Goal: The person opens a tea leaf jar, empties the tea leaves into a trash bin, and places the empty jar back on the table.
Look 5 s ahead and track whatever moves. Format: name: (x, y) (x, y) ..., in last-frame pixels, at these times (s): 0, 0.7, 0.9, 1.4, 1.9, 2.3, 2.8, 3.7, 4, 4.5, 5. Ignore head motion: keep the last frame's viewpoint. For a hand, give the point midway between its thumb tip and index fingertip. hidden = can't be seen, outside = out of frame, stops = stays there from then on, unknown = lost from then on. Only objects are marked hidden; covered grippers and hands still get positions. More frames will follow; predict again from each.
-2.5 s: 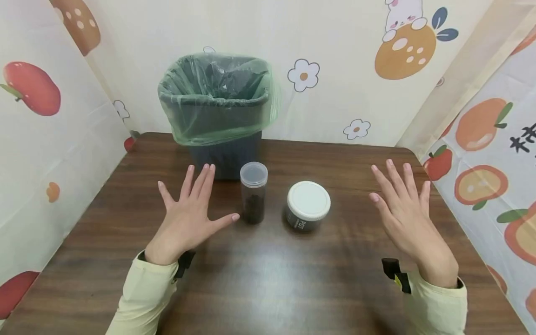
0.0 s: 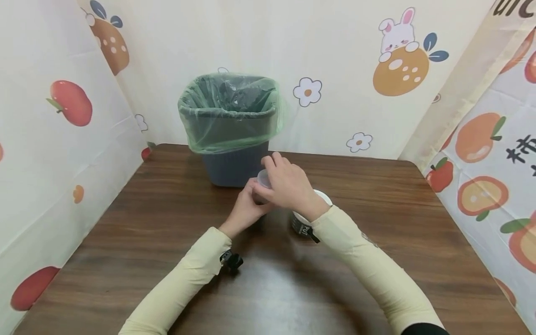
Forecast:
clear plastic tea jar: (260, 199) (262, 201) (262, 207) (260, 210) (258, 212) stops
translucent round jar lid: (265, 180) (298, 194) (299, 201) (300, 205) (300, 209) (299, 209) (298, 209) stops
left hand: (271, 192) (285, 203) (288, 210) (286, 213) (284, 216) (285, 217) (283, 218) stops
right hand: (260, 176) (295, 188) (298, 196) (296, 207) (298, 213) (303, 199) (296, 211) (294, 207) (293, 214) stops

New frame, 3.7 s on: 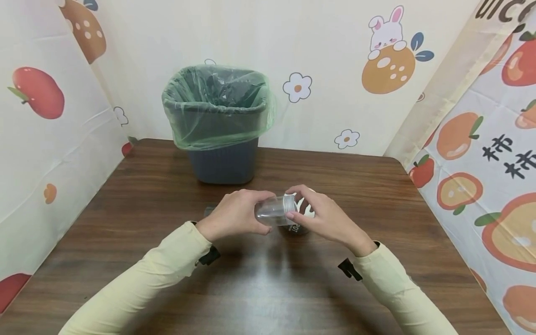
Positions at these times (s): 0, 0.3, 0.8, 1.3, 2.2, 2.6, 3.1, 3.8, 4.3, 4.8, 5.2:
translucent round jar lid: (290, 208) (288, 210) (288, 211) (287, 211) (287, 213) (287, 214) (287, 215) (289, 214) (303, 203) (329, 189) (341, 192)
right hand: (286, 206) (285, 213) (286, 213) (284, 213) (286, 209) (285, 217) (286, 220) (289, 215) (299, 204) (324, 187) (337, 189)

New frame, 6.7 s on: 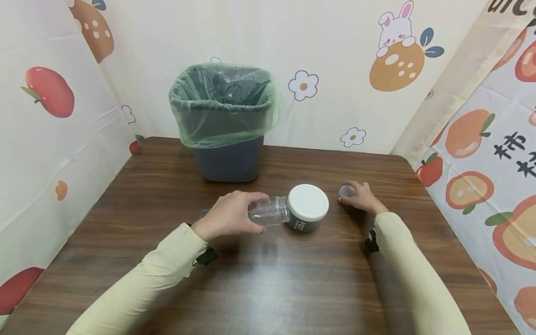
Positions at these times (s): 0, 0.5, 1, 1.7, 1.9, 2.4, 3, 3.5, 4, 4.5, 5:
clear plastic tea jar: (245, 214) (238, 201) (224, 174) (220, 113) (215, 98) (200, 78) (191, 67) (186, 71) (189, 75) stops
left hand: (267, 218) (259, 204) (248, 176) (239, 114) (234, 97) (219, 72) (211, 70) (211, 73) (212, 77) stops
right hand: (344, 191) (346, 164) (327, 128) (303, 93) (297, 85) (282, 73) (264, 86) stops

